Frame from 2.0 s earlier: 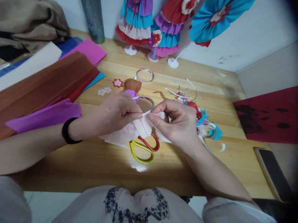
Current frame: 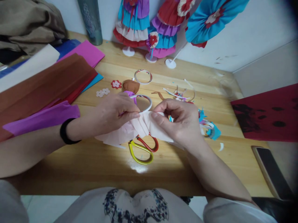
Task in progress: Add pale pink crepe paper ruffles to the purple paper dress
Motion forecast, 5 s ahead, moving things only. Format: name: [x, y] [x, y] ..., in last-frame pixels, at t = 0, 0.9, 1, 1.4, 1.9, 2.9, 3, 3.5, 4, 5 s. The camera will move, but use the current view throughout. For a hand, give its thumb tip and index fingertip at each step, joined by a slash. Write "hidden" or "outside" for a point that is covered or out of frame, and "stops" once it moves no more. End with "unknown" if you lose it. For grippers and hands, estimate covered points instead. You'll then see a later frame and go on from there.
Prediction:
left hand: [140, 112]/[128, 122] [143, 115]/[129, 126] [142, 116]/[130, 127] [142, 116]/[136, 126] [143, 116]/[131, 124] [143, 117]/[132, 124] [143, 116]/[131, 125] [144, 116]/[131, 124] [146, 119]/[132, 126] [147, 118]/[132, 125]

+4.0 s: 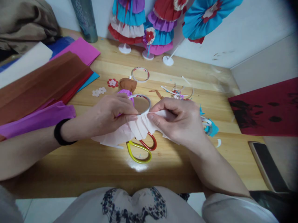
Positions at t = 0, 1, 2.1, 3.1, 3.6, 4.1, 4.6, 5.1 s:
right hand: [149, 114]/[152, 120] [149, 114]/[150, 118] [148, 115]/[149, 121] [142, 117]/[153, 118] [145, 114]/[147, 115] [141, 114]/[144, 116] [144, 116]/[149, 119] [143, 120]/[143, 124]

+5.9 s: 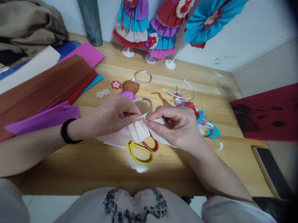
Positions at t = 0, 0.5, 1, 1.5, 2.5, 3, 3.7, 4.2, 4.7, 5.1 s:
left hand: [141, 116]/[137, 122] [142, 117]/[137, 123] [141, 118]/[136, 124] [142, 118]/[137, 124] [144, 119]/[132, 128] [143, 118]/[136, 123] [141, 119]/[135, 124] [142, 121]/[133, 126] stops
right hand: [146, 121]/[149, 126] [146, 121]/[147, 126] [147, 119]/[148, 124] [146, 120]/[148, 126] [146, 120]/[155, 121] [152, 116]/[161, 118] [152, 117]/[156, 123] [150, 120]/[152, 125] [149, 120]/[156, 122] [150, 121]/[156, 123]

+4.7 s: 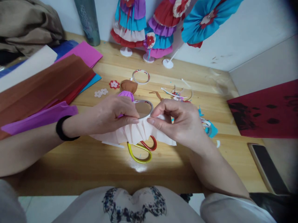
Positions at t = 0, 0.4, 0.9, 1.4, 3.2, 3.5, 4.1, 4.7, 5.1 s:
pale pink crepe paper strip: [138, 131] [138, 130] [137, 131] [137, 132] [138, 130] [138, 133] [140, 128] [141, 124] [140, 124]
right hand: [147, 119]/[153, 121] [148, 120]/[154, 122] [148, 122]/[149, 125] [147, 120]/[150, 122] [146, 119]/[154, 118] [143, 120]/[151, 119] [147, 121]/[148, 112] [150, 114]/[155, 118] [147, 115]/[151, 120]

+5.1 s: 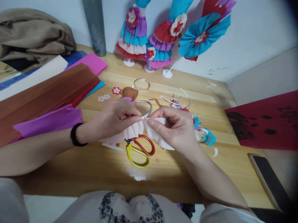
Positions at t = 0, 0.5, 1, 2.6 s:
left hand: [143, 117]/[133, 125] [144, 119]/[138, 126] [143, 121]/[137, 127] [144, 125]/[133, 131]
right hand: [146, 119]/[149, 124] [146, 119]/[153, 123] [146, 122]/[156, 126] [145, 122]/[157, 123]

